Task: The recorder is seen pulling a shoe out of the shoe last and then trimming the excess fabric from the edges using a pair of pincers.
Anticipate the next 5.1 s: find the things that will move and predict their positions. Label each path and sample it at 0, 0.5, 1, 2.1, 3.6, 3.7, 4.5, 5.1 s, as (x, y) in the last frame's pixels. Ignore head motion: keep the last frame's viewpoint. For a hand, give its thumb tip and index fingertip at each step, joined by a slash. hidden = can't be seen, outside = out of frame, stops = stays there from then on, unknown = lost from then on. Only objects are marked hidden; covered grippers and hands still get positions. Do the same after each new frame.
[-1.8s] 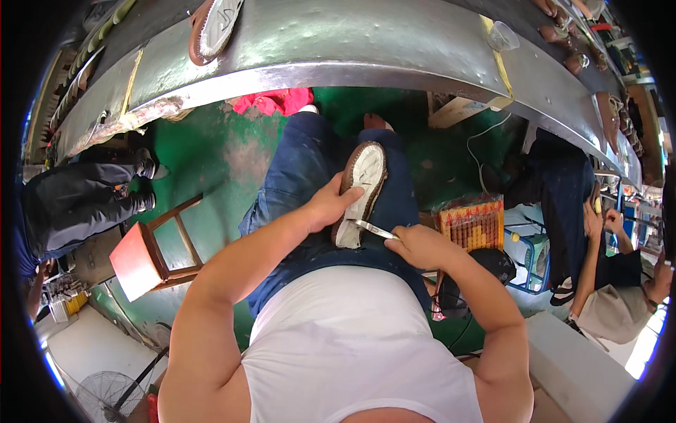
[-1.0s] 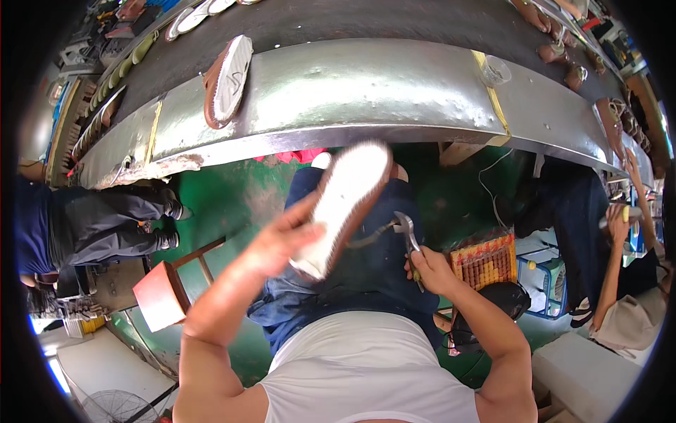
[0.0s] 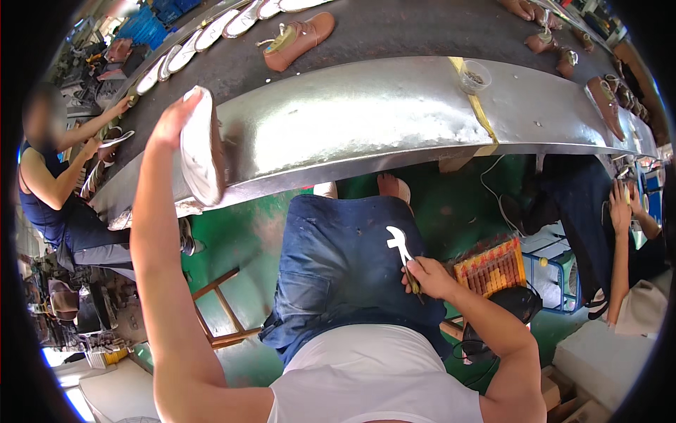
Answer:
brown moccasin shoe with white underside: (203, 146) (347, 264) (353, 267) (361, 261) (359, 267) (359, 264) (364, 254) (367, 267)
metal lasting pincers: (405, 256) (363, 285) (348, 293) (363, 277) (357, 280) (355, 271) (353, 334) (353, 334)
left hand: (198, 92)/(209, 95) (343, 240)/(337, 211) (343, 239)/(346, 215) (359, 230)/(360, 208) (351, 235)/(353, 213) (350, 234)/(353, 214) (357, 272)/(342, 231) (333, 249)/(343, 237)
right hand: (409, 262)/(405, 273) (397, 293)/(395, 284) (376, 290)/(370, 285) (390, 274)/(393, 273) (379, 277)/(378, 275) (377, 272)/(380, 275) (384, 263)/(370, 270) (381, 257)/(368, 274)

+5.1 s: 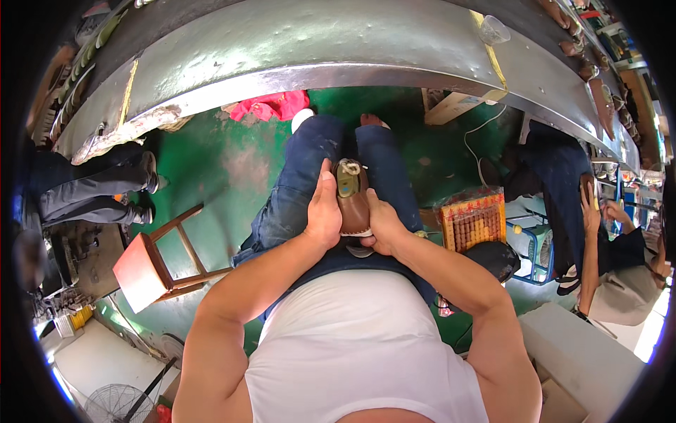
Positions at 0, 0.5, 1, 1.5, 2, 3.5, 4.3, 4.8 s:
brown moccasin shoe with white underside: (353, 198) (359, 189) (353, 165) (366, 128) (343, 177) (341, 191) (344, 201) (358, 169)
metal lasting pincers: (362, 252) (362, 252) (362, 252) (396, 251) (425, 211) (410, 214) (358, 147) (434, 178)
left hand: (323, 170)/(329, 162) (337, 156)/(333, 151) (346, 187)/(342, 142) (360, 144)/(344, 105) (334, 152)/(333, 164) (305, 203)/(322, 169) (311, 207)/(317, 178) (332, 206)/(326, 164)
right hand: (370, 188)/(354, 205) (364, 215)/(367, 160) (358, 181)/(357, 137) (402, 259)/(403, 229) (421, 239)/(411, 228) (424, 241)/(413, 217) (401, 156)/(396, 145) (438, 212)/(430, 205)

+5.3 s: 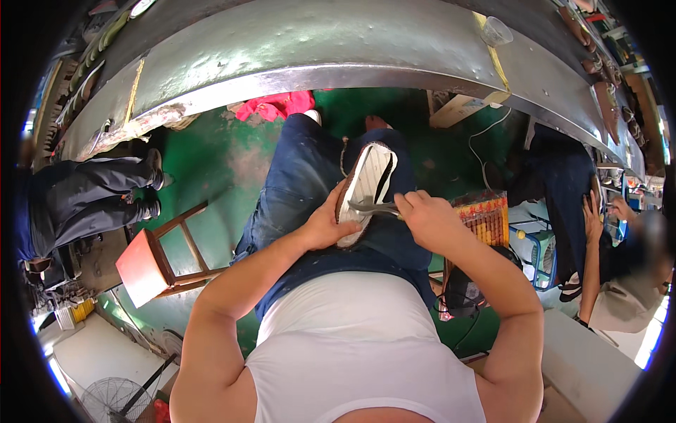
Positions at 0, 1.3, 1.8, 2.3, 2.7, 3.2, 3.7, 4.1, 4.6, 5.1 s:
brown moccasin shoe with white underside: (364, 192) (366, 182) (368, 185) (364, 180) (341, 158) (361, 197) (367, 200) (367, 197) (375, 190) (374, 195)
metal lasting pincers: (382, 208) (383, 185) (383, 167) (383, 189) (420, 194) (393, 216) (397, 212) (396, 209) (421, 218) (387, 186)
left hand: (358, 226)/(344, 180) (349, 175)/(347, 160) (363, 196)/(368, 169) (355, 210)/(338, 171) (345, 146)/(332, 113) (347, 200)/(344, 190) (350, 197)/(349, 193) (363, 211)/(354, 171) (368, 208)/(376, 172) (369, 205)/(351, 169)
right hand: (407, 223)/(403, 205) (397, 204)/(400, 193) (390, 177)/(400, 181) (385, 201)/(391, 210) (416, 200)/(410, 206) (403, 243)/(403, 235) (400, 235)/(409, 240) (409, 220)/(414, 210) (427, 241)/(429, 237) (398, 200)/(404, 202)

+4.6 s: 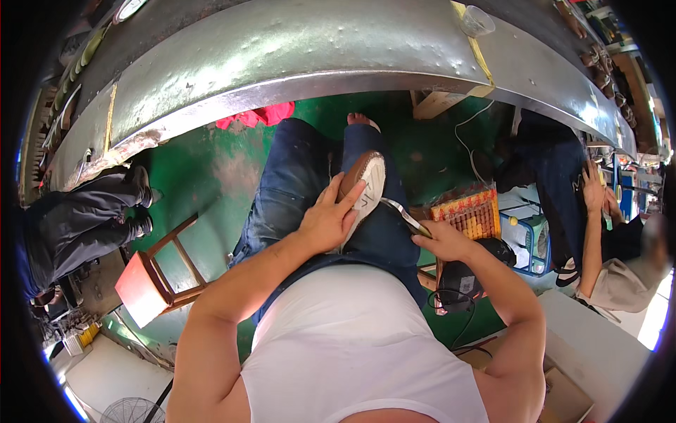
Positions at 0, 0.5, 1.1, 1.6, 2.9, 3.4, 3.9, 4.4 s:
brown moccasin shoe with white underside: (359, 196) (359, 200) (354, 201) (373, 27) outside stops
metal lasting pincers: (408, 218) (371, 191) (373, 214) (532, 59) (524, 72) (518, 65) (525, 50) (403, 181)
brown moccasin shoe with white lining: hidden hidden hidden outside outside outside (208, 51) (225, 71)
brown moccasin shoe with white lining: hidden hidden hidden outside outside outside (170, 39) (150, 82)
left hand: (354, 214)/(357, 178) (354, 210)/(333, 175) (338, 227)/(331, 186) (336, 43)/(337, 12) outside outside (170, 93)/(159, 90) (260, 27)/(239, 16)
right hand: (415, 242)/(418, 236) (382, 205)/(389, 205) (380, 222)/(390, 219) (528, 76)/(539, 74) (522, 84)/(537, 81) (519, 79)/(533, 77) (521, 73)/(535, 71) (405, 198)/(398, 201)

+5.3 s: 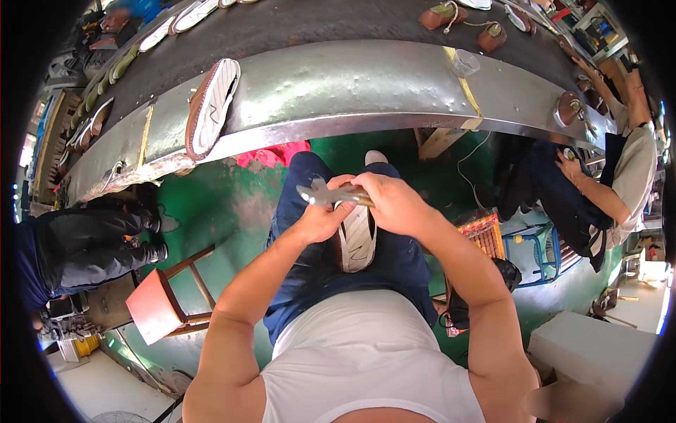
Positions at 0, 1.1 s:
metal lasting pincers: (338, 196) (386, 219)
left hand: (354, 204)/(353, 179) (340, 190)/(340, 176)
right hand: (367, 199)/(358, 178) (391, 240)/(387, 238)

